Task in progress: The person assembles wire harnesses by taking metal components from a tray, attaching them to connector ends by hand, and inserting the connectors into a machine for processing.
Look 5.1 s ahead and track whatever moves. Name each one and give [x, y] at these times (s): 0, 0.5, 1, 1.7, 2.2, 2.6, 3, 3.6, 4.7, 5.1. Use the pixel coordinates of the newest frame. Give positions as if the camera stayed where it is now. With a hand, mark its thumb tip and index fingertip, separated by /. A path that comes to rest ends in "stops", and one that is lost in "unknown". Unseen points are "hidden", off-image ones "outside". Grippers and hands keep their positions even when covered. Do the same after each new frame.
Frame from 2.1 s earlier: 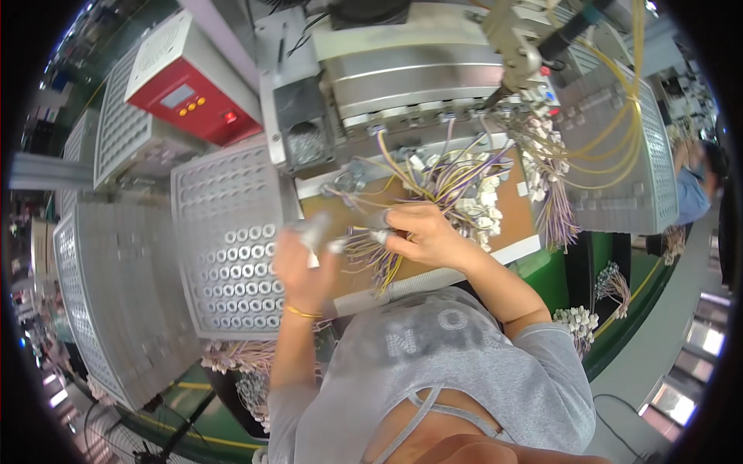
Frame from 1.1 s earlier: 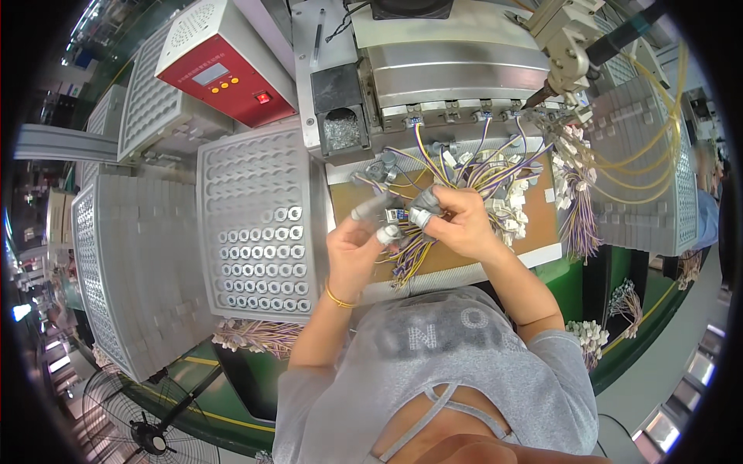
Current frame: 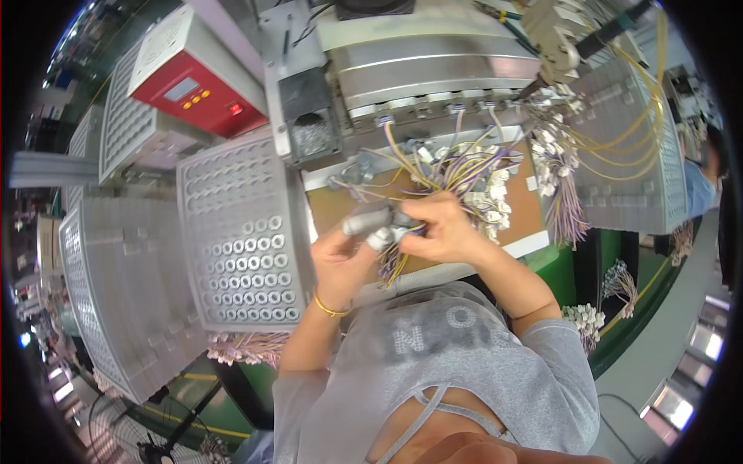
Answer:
round metal component: [395, 226] [422, 163] [426, 125] [420, 112] stops
round metal component: [248, 227] [248, 227] [248, 227] [248, 227] [240, 228] [254, 214] [351, 218] [364, 231] [462, 119] [456, 107]
purple and yellow wire harness: [401, 229] [431, 176] [436, 138] [427, 137] stops
purple and yellow wire harness: hidden hidden hidden hidden [373, 214] [365, 209] [369, 216] [374, 230] [469, 134] [466, 128]
left hand: [384, 237]/[379, 211] [388, 220]/[388, 195] [402, 228]/[403, 214] [338, 228]/[340, 210] [249, 224]/[238, 217] [259, 219]/[249, 203] [355, 226]/[348, 197] [369, 240]/[364, 208] [380, 230]/[383, 218] [379, 236]/[382, 220]
right hand: [403, 236]/[411, 227] [423, 167]/[421, 163] [437, 129]/[432, 130] [435, 171]/[451, 180] [379, 212]/[370, 204] [372, 220]/[382, 211] [389, 216]/[392, 214] [393, 226]/[401, 222] [470, 121]/[463, 124] [452, 171]/[451, 157]

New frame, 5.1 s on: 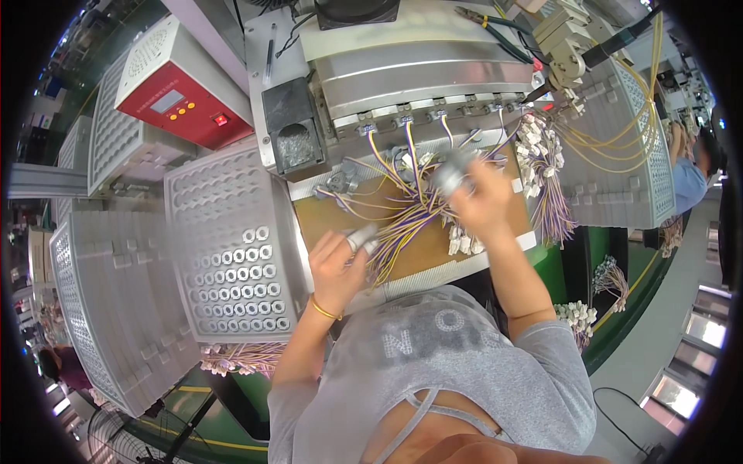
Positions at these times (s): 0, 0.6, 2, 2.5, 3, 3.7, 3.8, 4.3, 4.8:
round metal component: [248, 235] [281, 254] [374, 243] [401, 230] [478, 123] [476, 116] [475, 115] [473, 109] [473, 109]
round metal component: [262, 233] [262, 233] [262, 233] [262, 233] [262, 233] [262, 233] [262, 233] [289, 227] [366, 233]
purple and yellow wire harness: hidden [362, 257] [381, 246] [411, 242] [483, 140] [479, 131] stops
left hand: [367, 243]/[369, 227] [295, 258]/[290, 239] [375, 254]/[363, 222] [392, 238]/[398, 201] [402, 237]/[403, 227] [345, 258]/[342, 237] [301, 241]/[293, 224] [296, 232]/[288, 214] [368, 252]/[357, 215]
right hand: [439, 177]/[438, 162] [372, 268]/[362, 249] [392, 240]/[398, 234] [410, 231]/[403, 221] [489, 128]/[485, 133] [395, 246]/[386, 228] [395, 247]/[387, 235] [388, 229]/[386, 225] [388, 235]/[389, 230]

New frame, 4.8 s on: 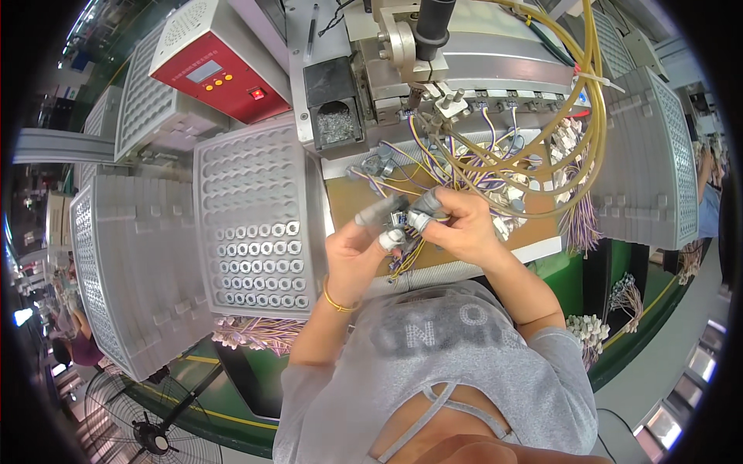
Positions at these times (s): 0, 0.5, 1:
round metal component: [398, 218] [416, 227] [445, 203]
purple and yellow wire harness: [409, 219] [422, 230] [452, 215]
left hand: [397, 237]/[389, 200] [409, 236]/[405, 205] [440, 226]/[440, 195]
right hand: [419, 223]/[420, 217] [426, 231]/[431, 227] [464, 200]/[456, 192]

